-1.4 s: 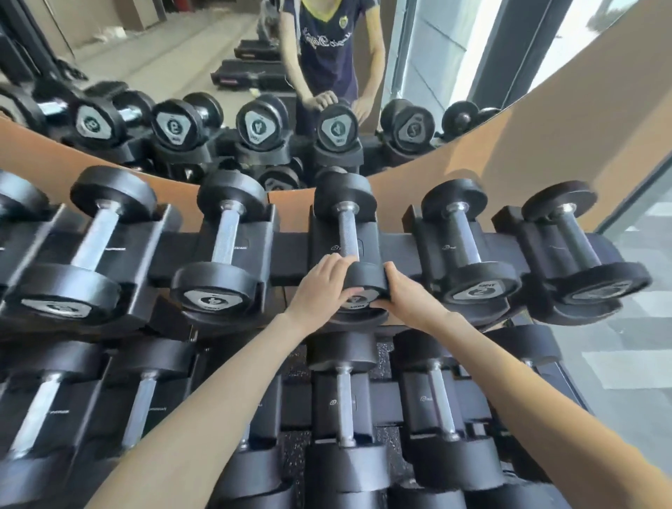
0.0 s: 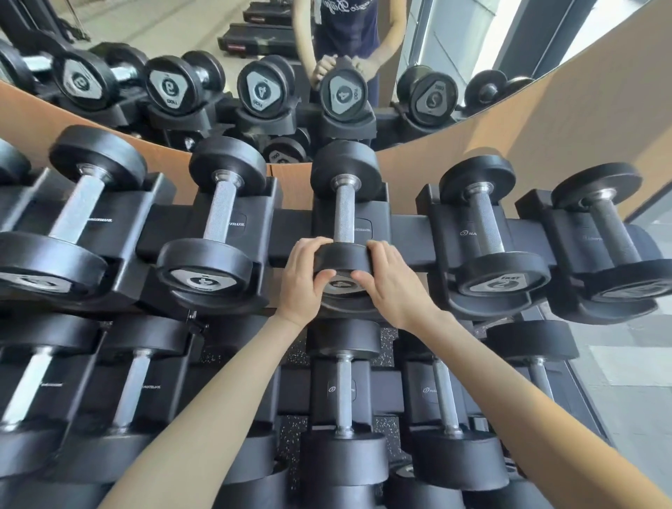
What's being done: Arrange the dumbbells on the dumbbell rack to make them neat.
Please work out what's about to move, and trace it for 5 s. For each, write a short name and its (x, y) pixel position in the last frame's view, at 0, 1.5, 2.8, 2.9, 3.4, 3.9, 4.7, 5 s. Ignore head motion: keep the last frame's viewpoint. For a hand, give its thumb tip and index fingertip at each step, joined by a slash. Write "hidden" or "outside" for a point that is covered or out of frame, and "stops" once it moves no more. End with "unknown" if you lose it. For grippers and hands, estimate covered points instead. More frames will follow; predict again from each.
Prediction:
left hand: (331, 254)/(328, 237) (309, 273)/(312, 247) (328, 270)/(323, 247) (328, 272)/(323, 246) (219, 432)/(213, 368) outside/(160, 467) (116, 319)/(129, 274) (175, 294)/(168, 238)
right hand: (348, 268)/(363, 250) (334, 265)/(355, 242) (359, 265)/(370, 247) (362, 265)/(376, 240) (365, 430)/(386, 364) outside/(297, 473) (183, 291)/(193, 240) (191, 269)/(202, 228)

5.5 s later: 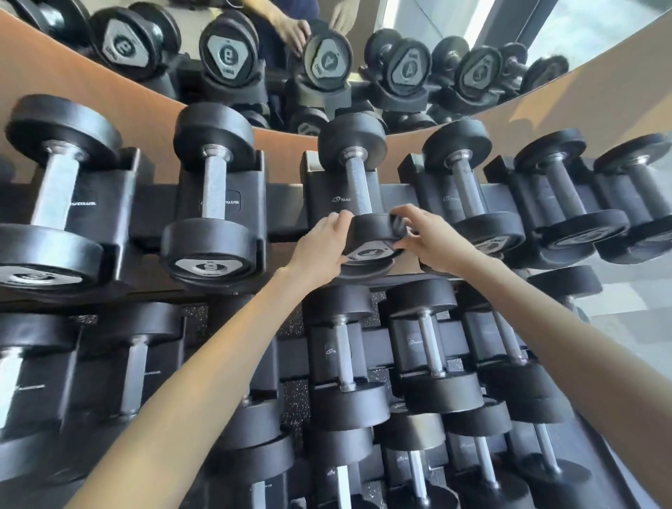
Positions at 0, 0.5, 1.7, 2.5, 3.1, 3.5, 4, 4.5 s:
left hand: (342, 254)/(345, 220) (344, 266)/(339, 219) (346, 244)/(339, 211) (351, 231)/(344, 211) (347, 228)/(343, 216) (352, 232)/(344, 214) (376, 234)/(363, 212) (366, 234)/(355, 215)
right hand: (395, 244)/(391, 215) (391, 250)/(386, 217) (344, 235)/(352, 215) (371, 231)/(369, 213) (361, 232)/(359, 221) (352, 237)/(361, 215) (377, 234)/(379, 214) (379, 238)/(380, 212)

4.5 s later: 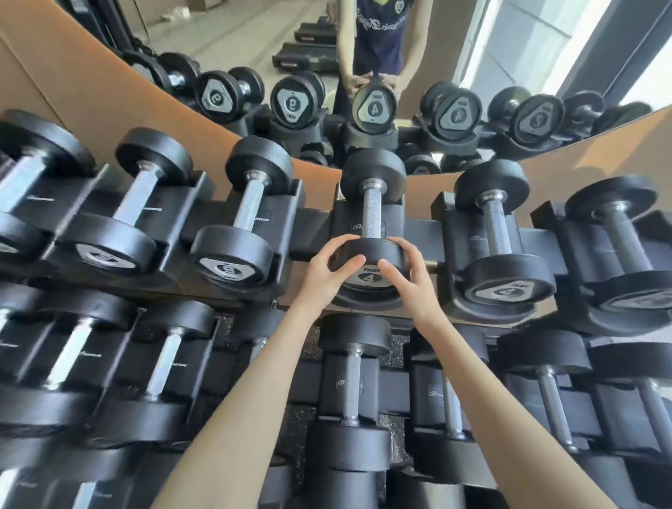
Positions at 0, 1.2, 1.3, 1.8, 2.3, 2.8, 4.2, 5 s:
black dumbbell marked 6: (249, 206) (249, 206) (249, 206) (249, 206) (249, 206) (241, 201) (230, 202) (221, 202)
left hand: (367, 257)/(361, 239) (156, 408)/(170, 363) (134, 406)/(154, 361) (91, 364)/(120, 320) (149, 300)/(164, 261) (207, 262)/(204, 227) (202, 245)/(214, 226) (211, 245)/(221, 219)
right hand: (378, 263)/(386, 238) (270, 412)/(281, 360) (246, 417)/(260, 366) (189, 376)/(202, 325) (223, 283)/(232, 242) (180, 251)/(212, 226) (201, 248)/(226, 225) (235, 244)/(263, 233)

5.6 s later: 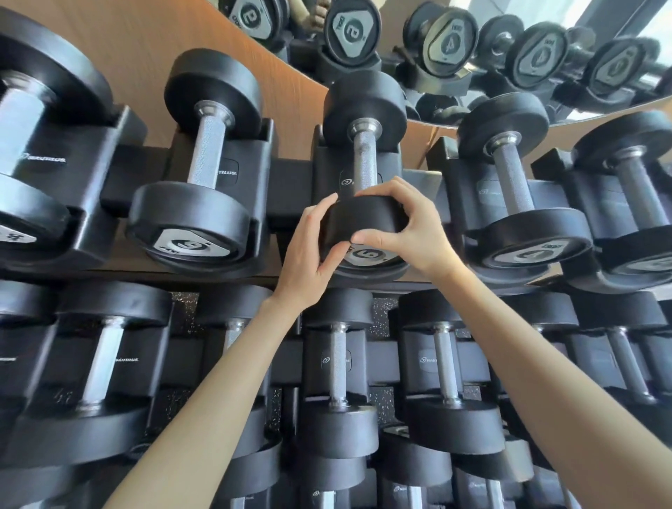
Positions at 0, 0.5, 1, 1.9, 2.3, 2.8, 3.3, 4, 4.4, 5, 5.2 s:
left hand: (344, 233)/(333, 196) (362, 238)/(355, 201) (365, 227)/(352, 198) (358, 261)/(336, 210) (236, 354)/(238, 291) outside outside (103, 289)/(110, 229) (171, 267)/(146, 194) (180, 243)/(170, 193) (180, 240)/(176, 179)
right hand: (349, 233)/(358, 197) (381, 213)/(389, 197) (424, 220)/(402, 205) (414, 230)/(410, 208) (356, 337)/(386, 285) outside/(186, 487) outside/(82, 489) (192, 266)/(214, 210) (119, 234)/(152, 185) (156, 218)/(186, 184) (191, 213)/(216, 188)

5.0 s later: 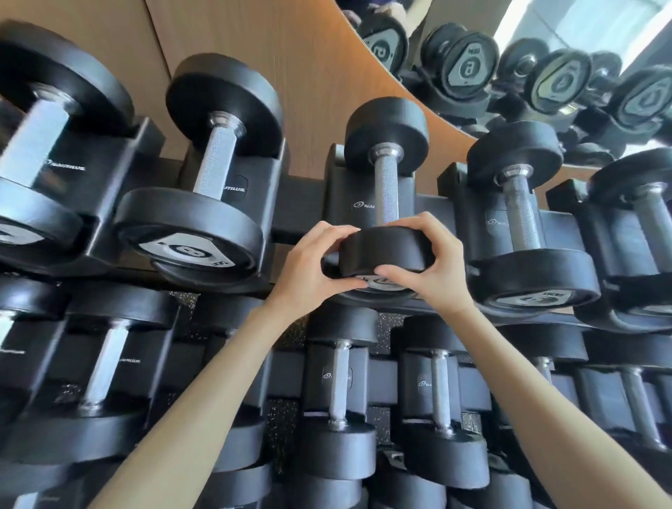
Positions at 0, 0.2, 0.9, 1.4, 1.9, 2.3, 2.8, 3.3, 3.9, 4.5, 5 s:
left hand: (367, 279)/(358, 231) (372, 277)/(374, 221) (339, 265)/(336, 235) (371, 255)/(362, 224) (368, 257)/(362, 223) (355, 252)/(350, 229) (362, 258)/(347, 231) (296, 338)/(292, 279) (98, 506)/(128, 416) outside (49, 346)/(82, 272)
right hand: (373, 261)/(390, 228) (399, 256)/(411, 232) (327, 268)/(350, 227) (406, 232)/(398, 228) (429, 243)/(409, 248) (380, 257)/(397, 229) (383, 254)/(401, 230) (388, 330)/(412, 274) outside/(237, 443) outside/(25, 508) (163, 349)/(196, 276)

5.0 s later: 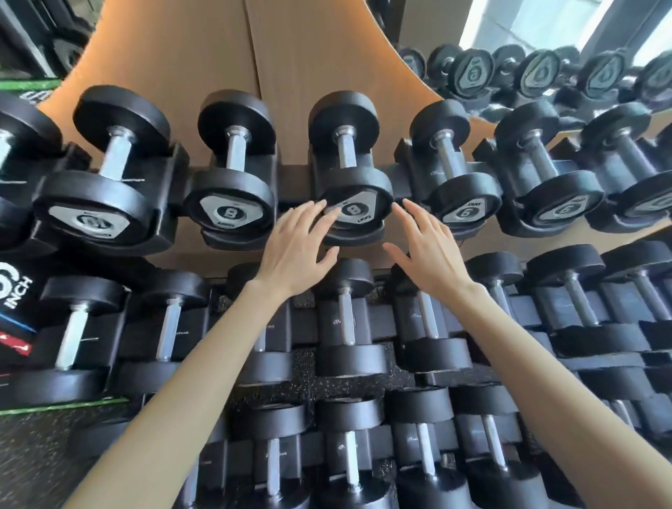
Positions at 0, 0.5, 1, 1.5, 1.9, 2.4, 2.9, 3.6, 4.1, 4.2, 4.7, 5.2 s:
left hand: (334, 246)/(332, 211) (365, 190)/(357, 160) (360, 180)/(343, 166) (315, 182)/(312, 180) (360, 184)/(350, 167) (363, 177)/(348, 164) (312, 201)/(314, 187) (348, 183)/(337, 177) (329, 173)/(323, 183) (334, 174)/(326, 182) (339, 188)/(324, 181) (292, 226)/(283, 192)
right hand: (387, 241)/(398, 200) (381, 195)/(386, 167) (371, 190)/(372, 182) (336, 180)/(355, 172) (375, 183)/(374, 179) (367, 178)/(370, 186) (321, 181)/(355, 173) (378, 189)/(375, 188) (365, 179)/(371, 180) (371, 173)/(374, 181) (373, 187)/(384, 175) (358, 220)/(368, 176)

